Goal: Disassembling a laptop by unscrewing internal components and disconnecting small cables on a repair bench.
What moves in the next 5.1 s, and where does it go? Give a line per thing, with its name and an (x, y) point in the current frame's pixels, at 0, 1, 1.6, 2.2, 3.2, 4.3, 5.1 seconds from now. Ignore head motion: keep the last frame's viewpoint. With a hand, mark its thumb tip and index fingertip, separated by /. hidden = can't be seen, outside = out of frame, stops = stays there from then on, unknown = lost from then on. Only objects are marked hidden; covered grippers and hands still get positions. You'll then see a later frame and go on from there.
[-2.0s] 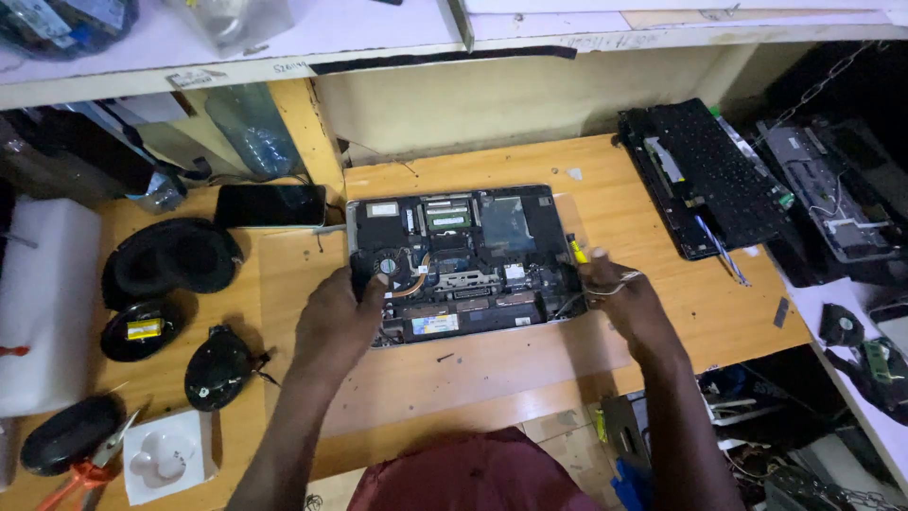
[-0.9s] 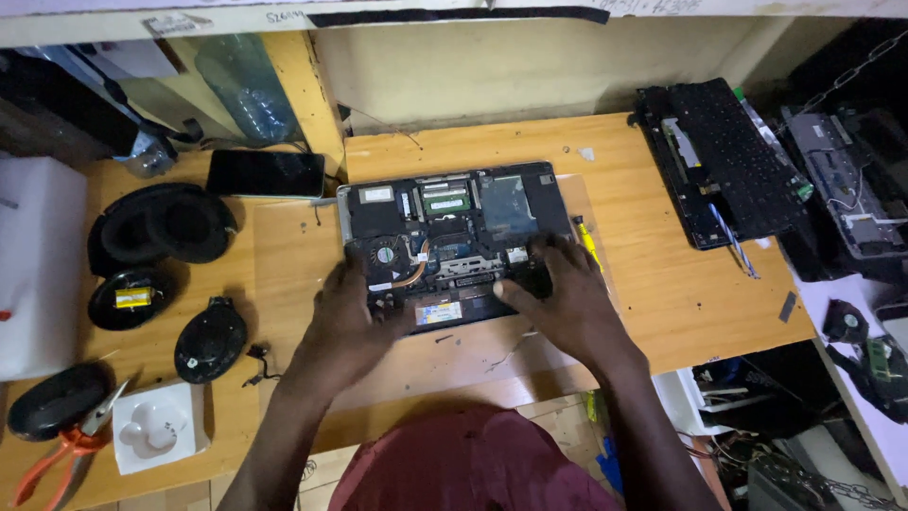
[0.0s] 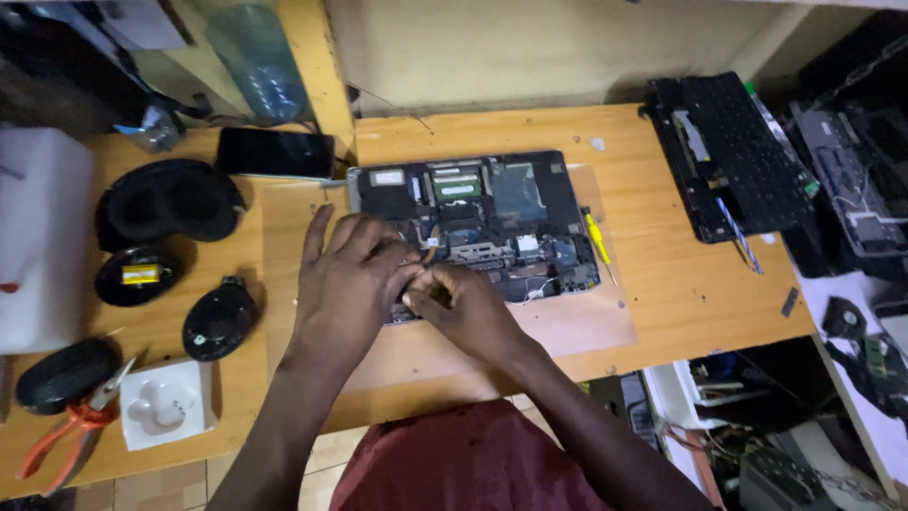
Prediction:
thin grey cable with connector: hidden (343, 304) (320, 313) (328, 295) (435, 298) (425, 280) (433, 243)
left hand: (420, 268)/(407, 261) (388, 322)/(362, 314) (375, 318)/(357, 305) (371, 314)/(360, 310) (380, 290)/(362, 290) (382, 283)/(391, 270) (394, 282)/(399, 274)
right hand: (413, 299)/(416, 292) (399, 313)/(402, 309) (377, 303)/(378, 293) (391, 299)/(389, 284) (450, 297)/(454, 300) (397, 310)/(396, 306) (409, 256)/(409, 249)

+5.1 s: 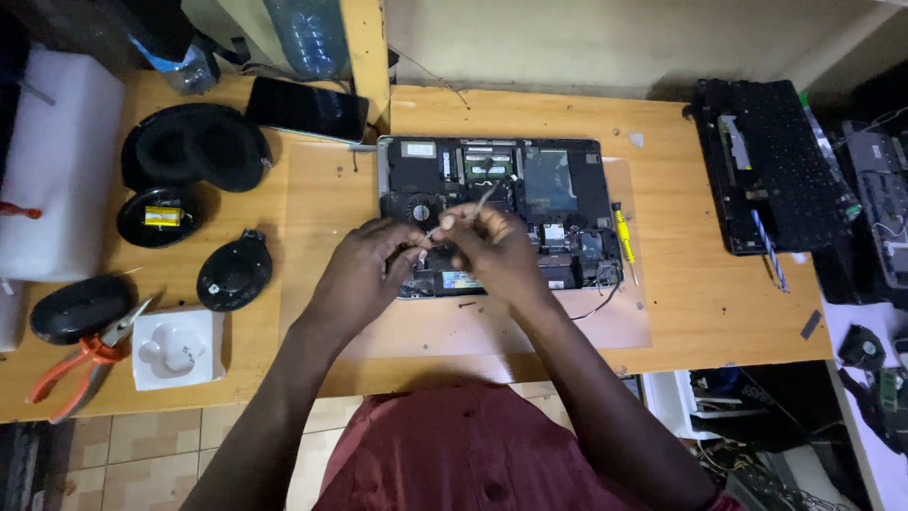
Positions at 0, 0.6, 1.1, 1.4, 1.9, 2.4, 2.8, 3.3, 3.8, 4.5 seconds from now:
thin grey cable with connector: (468, 216) (419, 200) (424, 197) (430, 199) (436, 201) (457, 218) (489, 251) (520, 247) (514, 261) (511, 257)
left hand: (420, 252)/(426, 244) (409, 259)/(408, 257) (413, 262)/(407, 259) (411, 265)/(404, 258) (420, 259)/(402, 256) (420, 257)/(403, 252) (455, 265)/(447, 258) (448, 277)/(449, 261) (447, 290)/(461, 263) (452, 280)/(461, 259)
right hand: (439, 227)/(439, 220) (427, 250)/(434, 253) (431, 251)/(442, 250) (436, 255)/(446, 255) (442, 250)/(452, 250) (454, 255)/(463, 257) (467, 252)/(469, 252) (494, 251)/(499, 243) (479, 240)/(482, 236) (488, 262)/(492, 235)

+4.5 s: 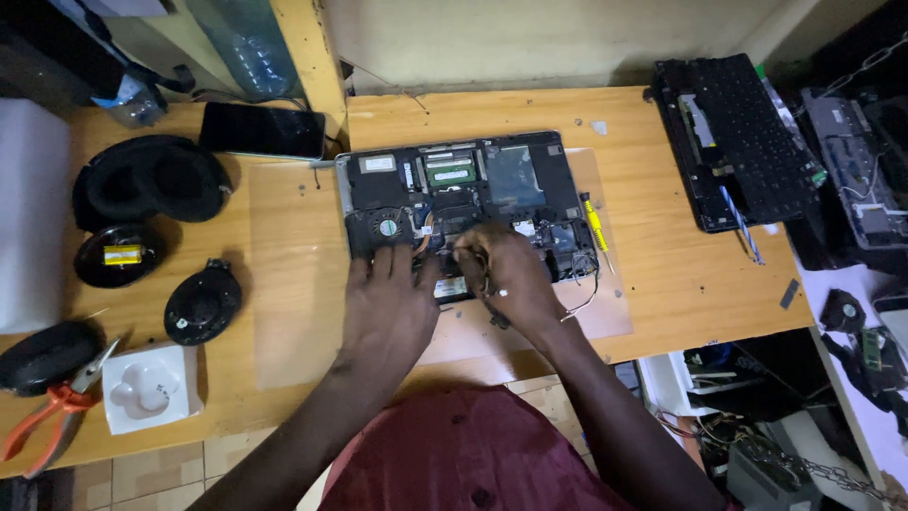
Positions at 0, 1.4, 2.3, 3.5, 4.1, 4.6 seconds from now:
thin grey cable with connector: (480, 263) (497, 238) (517, 239) (538, 243) (548, 239) (564, 240)
left hand: (422, 291)/(430, 269) (452, 279)/(454, 251) (483, 279)/(476, 257) (518, 256)/(503, 245) (536, 242)/(529, 234) (544, 243)/(543, 231)
right hand: (458, 269)/(459, 242) (483, 237)/(479, 236) (512, 240)/(512, 236) (560, 234)/(549, 232) (577, 232)/(567, 218) (583, 236)/(576, 232)

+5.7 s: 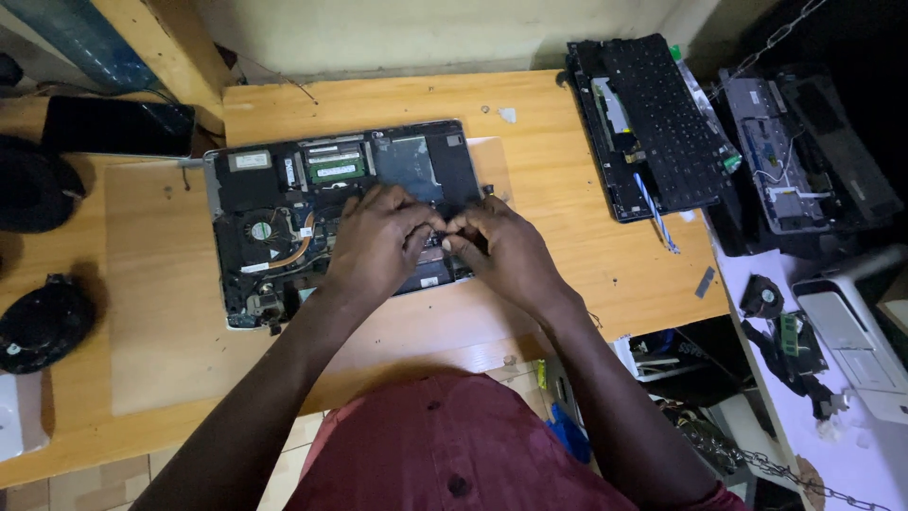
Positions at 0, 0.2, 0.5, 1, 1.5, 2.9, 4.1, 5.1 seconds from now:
left hand: (423, 232)/(432, 224) (421, 234)/(427, 214) (403, 247)/(407, 237) (410, 254)/(417, 234) (404, 242)/(404, 235) (424, 248)/(417, 238) (423, 236)/(412, 232) (417, 227)/(411, 225)
right hand: (448, 240)/(450, 233) (447, 241)/(453, 231) (455, 239)/(451, 232) (459, 222)/(447, 216) (459, 228)/(446, 226) (450, 225)/(450, 233) (456, 232)/(453, 223) (452, 215)/(454, 217)

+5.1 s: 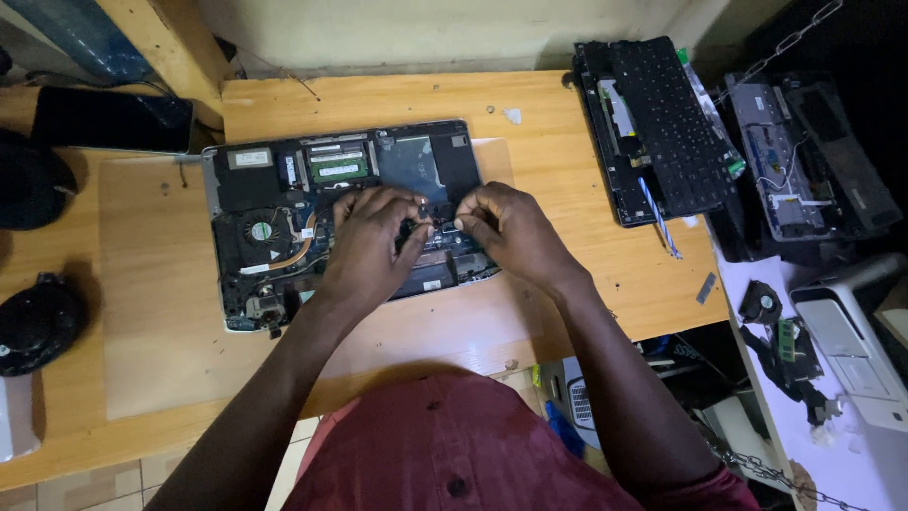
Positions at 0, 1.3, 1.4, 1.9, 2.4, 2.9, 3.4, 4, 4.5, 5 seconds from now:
thin grey cable with connector: (443, 231) (437, 234) (432, 237) (414, 243) (416, 245) (415, 243) (420, 243) (424, 246) (419, 247) (413, 241)
left hand: (425, 230)/(419, 228) (416, 235)/(418, 229) (415, 234)/(418, 230) (379, 209)/(407, 211) (390, 258)/(399, 242) (397, 256)/(400, 243) (410, 242)/(404, 239) (410, 235)/(403, 234) (396, 247)/(403, 238) (408, 241)/(401, 229)
right hand: (461, 219)/(463, 221) (459, 233)/(458, 230) (451, 244)/(450, 237) (434, 234)/(437, 246) (429, 237)/(438, 253) (427, 246)/(429, 247) (425, 252)/(431, 241) (435, 271)/(435, 245) (439, 260)/(433, 238) (422, 242)/(410, 232)

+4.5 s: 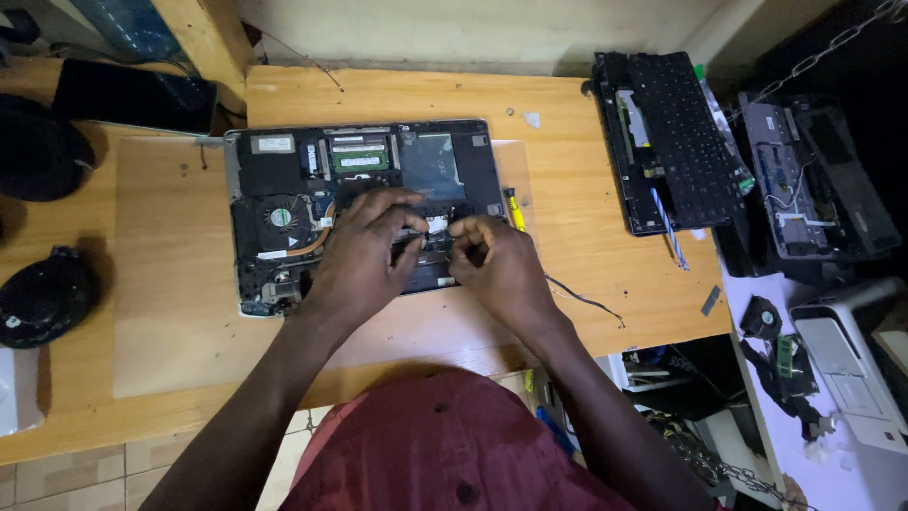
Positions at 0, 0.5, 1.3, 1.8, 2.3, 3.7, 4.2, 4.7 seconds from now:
left hand: (417, 240)/(424, 232) (430, 235)/(424, 223) (424, 238)/(425, 230) (428, 238)/(424, 231) (429, 243)/(428, 235) (433, 237)/(428, 231) stops
right hand: (458, 256)/(453, 234) (444, 237)/(433, 226) (460, 239)/(453, 236) (452, 238)/(449, 236) (450, 229)/(447, 235) (454, 248)/(452, 246) (453, 247)/(448, 244) (460, 248)/(466, 235)

